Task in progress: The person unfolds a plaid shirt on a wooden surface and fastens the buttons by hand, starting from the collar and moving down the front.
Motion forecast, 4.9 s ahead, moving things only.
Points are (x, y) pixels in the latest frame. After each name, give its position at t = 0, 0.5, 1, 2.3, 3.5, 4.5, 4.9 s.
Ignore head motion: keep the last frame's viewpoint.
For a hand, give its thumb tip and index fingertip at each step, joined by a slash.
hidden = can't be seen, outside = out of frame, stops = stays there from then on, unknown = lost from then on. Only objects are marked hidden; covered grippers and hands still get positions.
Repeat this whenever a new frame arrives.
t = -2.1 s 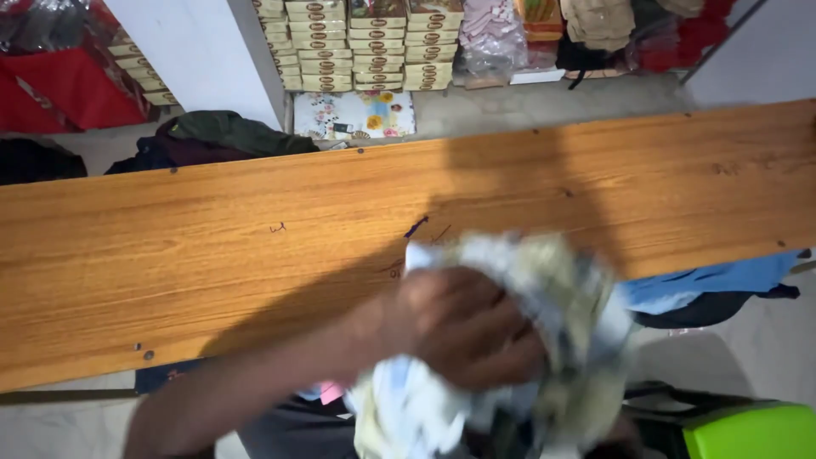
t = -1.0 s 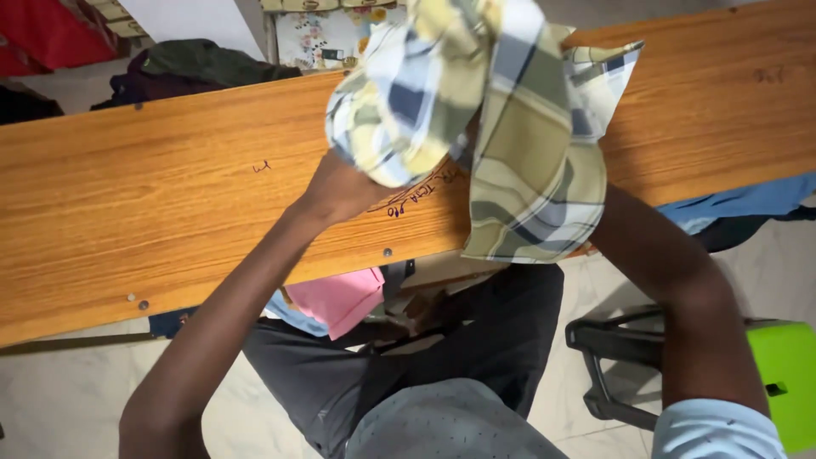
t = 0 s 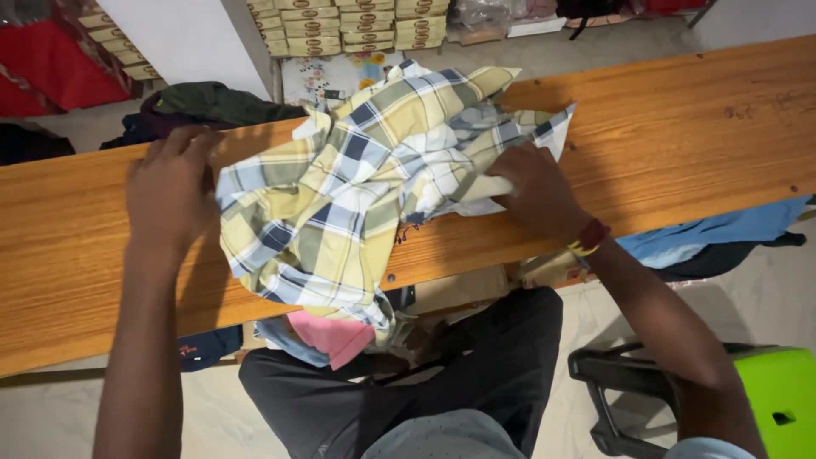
plaid shirt: (370, 179) (397, 182) (432, 181) (446, 212) (452, 170) (427, 133) (416, 189)
left hand: (216, 183)/(221, 136) (317, 303)/(326, 234) (286, 231)/(285, 196) (412, 342)/(400, 340) (292, 148)/(288, 132) (164, 118)/(154, 144) (241, 205)/(238, 154)
right hand: (493, 200)/(487, 168) (562, 136)/(576, 125) (575, 184)/(579, 152) (464, 280)/(443, 258) (496, 193)/(496, 144) (664, 3)/outside (499, 156)/(511, 109)

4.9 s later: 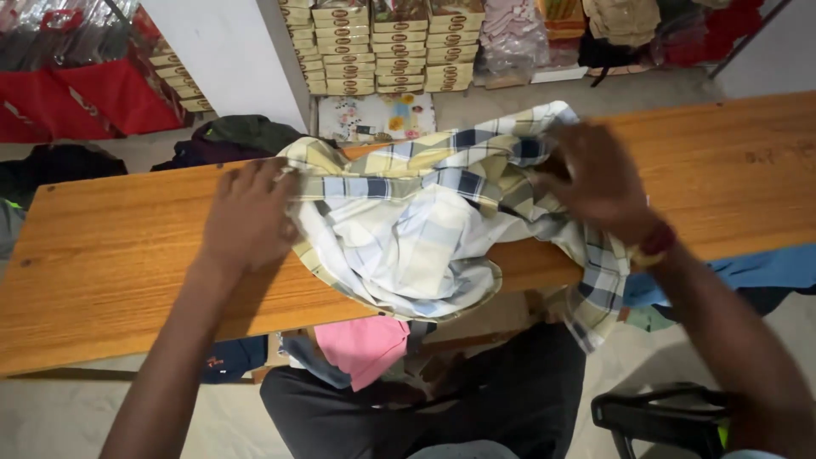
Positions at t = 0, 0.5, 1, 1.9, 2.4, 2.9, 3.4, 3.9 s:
plaid shirt: (453, 210) (462, 217) (422, 165) (437, 194) (469, 238) (473, 243) (480, 247) (496, 223)
left hand: (291, 220)/(293, 173) (450, 170)/(459, 161) (286, 2)/outside (260, 103)/(248, 90) (300, 147)/(282, 143) (401, 265)/(387, 232) (361, 249)/(366, 249) (348, 237)/(357, 215)
right hand: (531, 183)/(543, 140) (476, 222)/(482, 213) (488, 217)/(498, 163) (597, 234)/(593, 207) (623, 200)/(613, 202) (505, 224)/(488, 203) (383, 262)/(377, 245) (378, 258)/(379, 249)

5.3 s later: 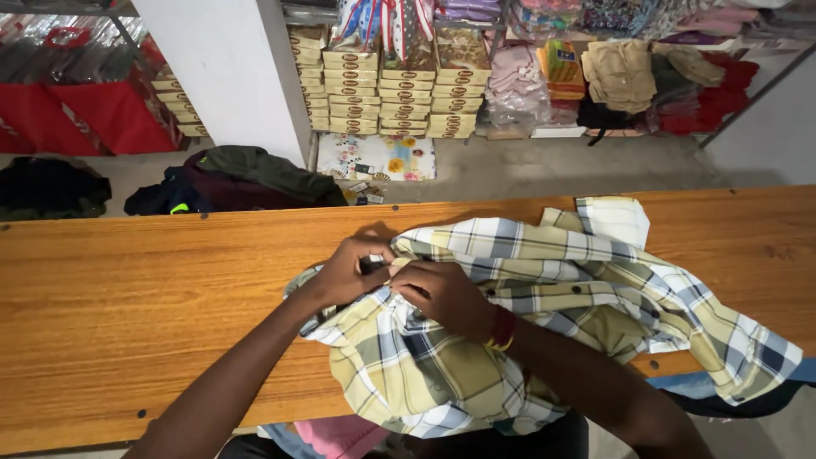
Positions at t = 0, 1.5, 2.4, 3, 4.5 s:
left hand: (390, 273)/(392, 266) (394, 270)/(395, 254) (395, 269)/(401, 253) (380, 275)/(380, 259) (371, 296)/(354, 264)
right hand: (398, 293)/(396, 286) (406, 264)/(408, 255) (405, 272)/(409, 259) (423, 270)/(418, 261) (387, 300)/(380, 287)

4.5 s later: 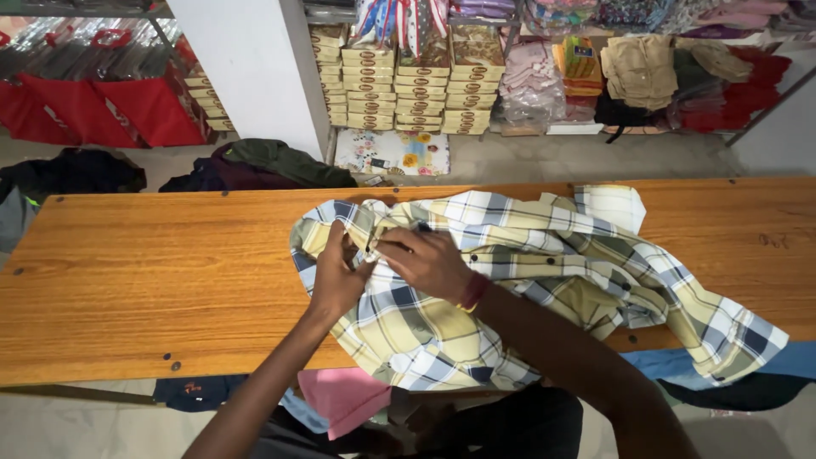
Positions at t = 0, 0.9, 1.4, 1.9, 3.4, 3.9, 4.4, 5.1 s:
plaid shirt: (504, 280) (499, 283) (490, 282) (465, 281) (504, 215) (465, 311) (454, 285) (487, 273)
left hand: (374, 257)/(360, 227) (364, 253)/(348, 237) (356, 222)/(340, 183) (305, 233)/(284, 196) (296, 192)/(251, 162) (251, 297)/(229, 263) (234, 310)/(212, 287) (228, 280)/(195, 265)
right hand: (387, 258)/(381, 246) (393, 253)/(388, 244) (433, 232)/(427, 215) (621, 282)/(622, 226) outside/(805, 147) (667, 346)/(668, 329) (598, 184)/(585, 168) (753, 198)/(750, 185)

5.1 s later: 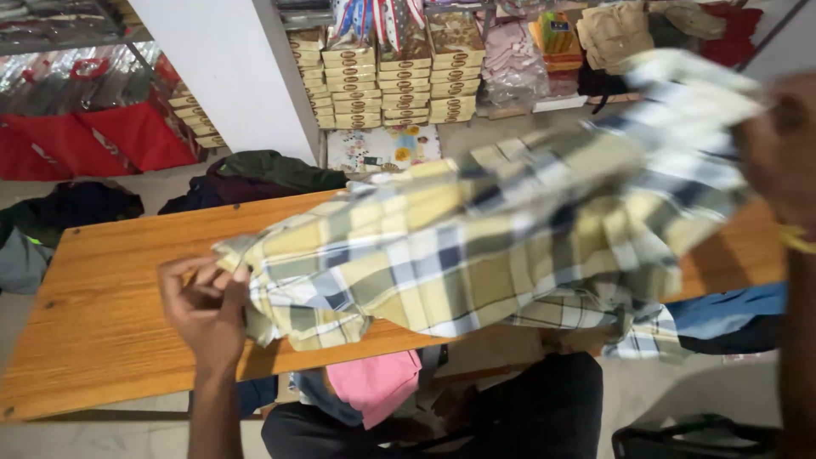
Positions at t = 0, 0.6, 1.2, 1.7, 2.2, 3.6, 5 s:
plaid shirt: (485, 236) (471, 282) (453, 277) (462, 261) (460, 254) (464, 244) (471, 252)
left hand: (242, 271)/(210, 260) (291, 299)/(271, 268) (354, 303)/(359, 279) (354, 267)/(369, 246) (356, 249)/(354, 243) (372, 242)/(372, 239) (370, 249)/(374, 241)
right hand: (716, 139)/(713, 128) (620, 234)/(623, 219) (407, 348)/(382, 325) (389, 282)/(386, 275) (388, 267)/(385, 252) (384, 247)/(380, 238) (384, 241)/(389, 232)

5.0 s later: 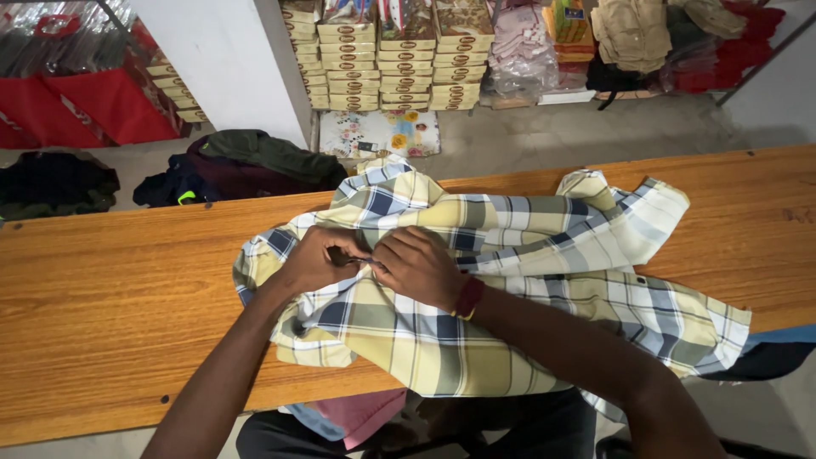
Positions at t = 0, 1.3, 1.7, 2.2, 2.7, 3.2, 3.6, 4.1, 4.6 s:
plaid shirt: (472, 280) (467, 280) (467, 281) (457, 281) (429, 306) (435, 300) stops
left hand: (359, 268)/(364, 258) (361, 261)/(367, 251) (362, 272)/(366, 262) (352, 284)/(355, 267) (331, 319)/(325, 302) (388, 280)/(385, 274) (385, 277)/(385, 272) stops
right hand: (374, 265)/(381, 255) (373, 263)/(379, 254) (372, 270)/(375, 256) (375, 268)/(380, 260) (439, 300)/(435, 279) (407, 306)/(403, 300) (399, 291)/(401, 283) (396, 289)/(392, 280) (402, 287)/(395, 280)

